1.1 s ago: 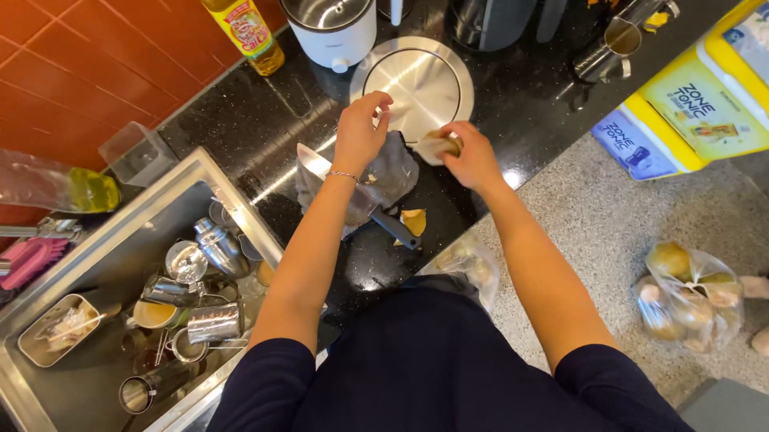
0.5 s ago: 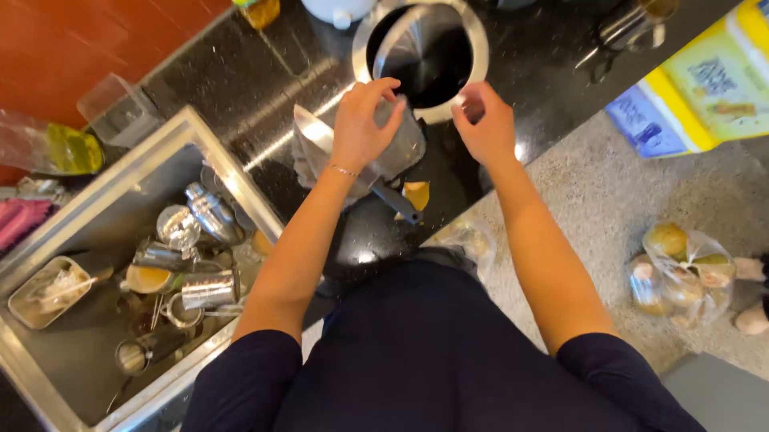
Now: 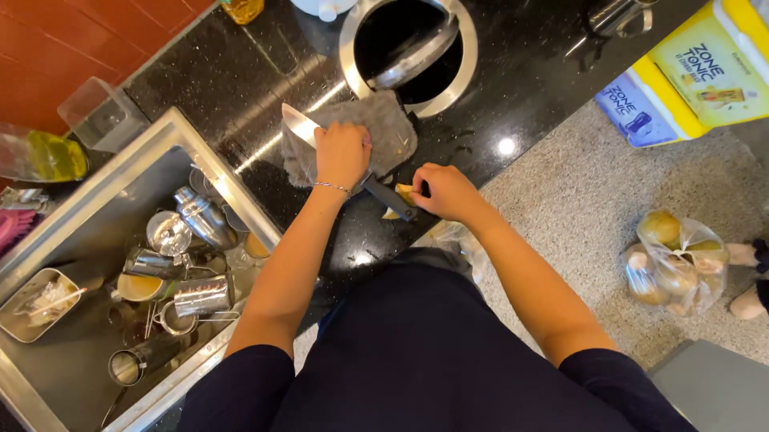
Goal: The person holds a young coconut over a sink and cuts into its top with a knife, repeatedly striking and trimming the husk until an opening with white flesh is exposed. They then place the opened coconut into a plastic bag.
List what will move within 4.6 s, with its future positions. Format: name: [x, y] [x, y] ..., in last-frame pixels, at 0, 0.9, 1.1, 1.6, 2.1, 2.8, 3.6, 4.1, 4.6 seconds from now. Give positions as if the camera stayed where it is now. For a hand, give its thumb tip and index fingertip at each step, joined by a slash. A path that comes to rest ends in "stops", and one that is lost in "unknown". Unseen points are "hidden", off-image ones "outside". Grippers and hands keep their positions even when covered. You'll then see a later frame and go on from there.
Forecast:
yellow coconut husk scraps: [404, 196] [441, 46] [420, 33] [425, 40] hidden hidden hidden hidden hidden
round steel swing lid: [416, 56] [416, 56] [416, 56] [399, 12] [391, 8] hidden hidden hidden hidden
left hand: [367, 145]/[365, 144] [391, 65]/[389, 63] [385, 65]/[383, 63] [388, 110]/[385, 108] [398, 57]/[382, 52] [281, 137]/[257, 116] [232, 272]/[233, 263] [361, 341]/[363, 327] [444, 306]/[443, 308]
right hand: [411, 199]/[420, 187] [444, 63]/[456, 45] [421, 50]/[427, 35] [417, 54]/[425, 39] [429, 69]/[433, 61] [417, 168]/[424, 172] [332, 264]/[335, 254] [443, 358]/[441, 360] [501, 342]/[500, 339]

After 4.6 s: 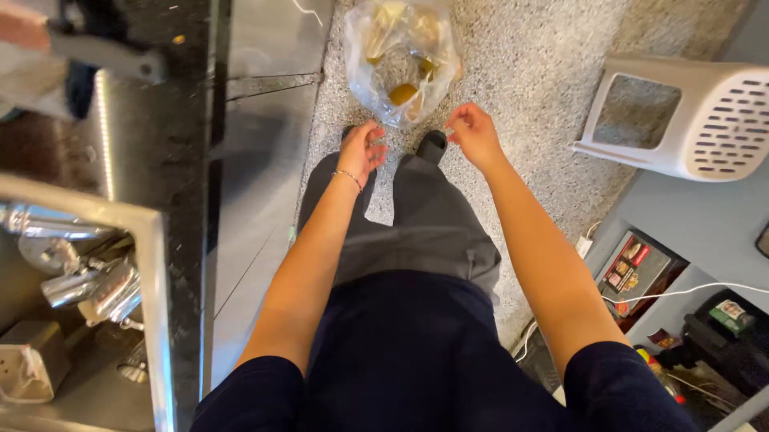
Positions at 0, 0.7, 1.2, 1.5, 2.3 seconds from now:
open clear plastic bag: [402, 60] [407, 83] [401, 106] [386, 116] [385, 144]
yellow-green young coconut: [402, 94] [402, 94] [402, 94] [397, 134] [371, 128]
left hand: [370, 123]/[374, 125] [396, 116]/[397, 118] [393, 99]/[394, 110] [383, 111]/[381, 115] [316, 126]/[327, 123]
right hand: [454, 120]/[453, 118] [426, 106]/[427, 106] [398, 136]/[405, 118] [388, 165]/[392, 137] [382, 125]/[379, 118]

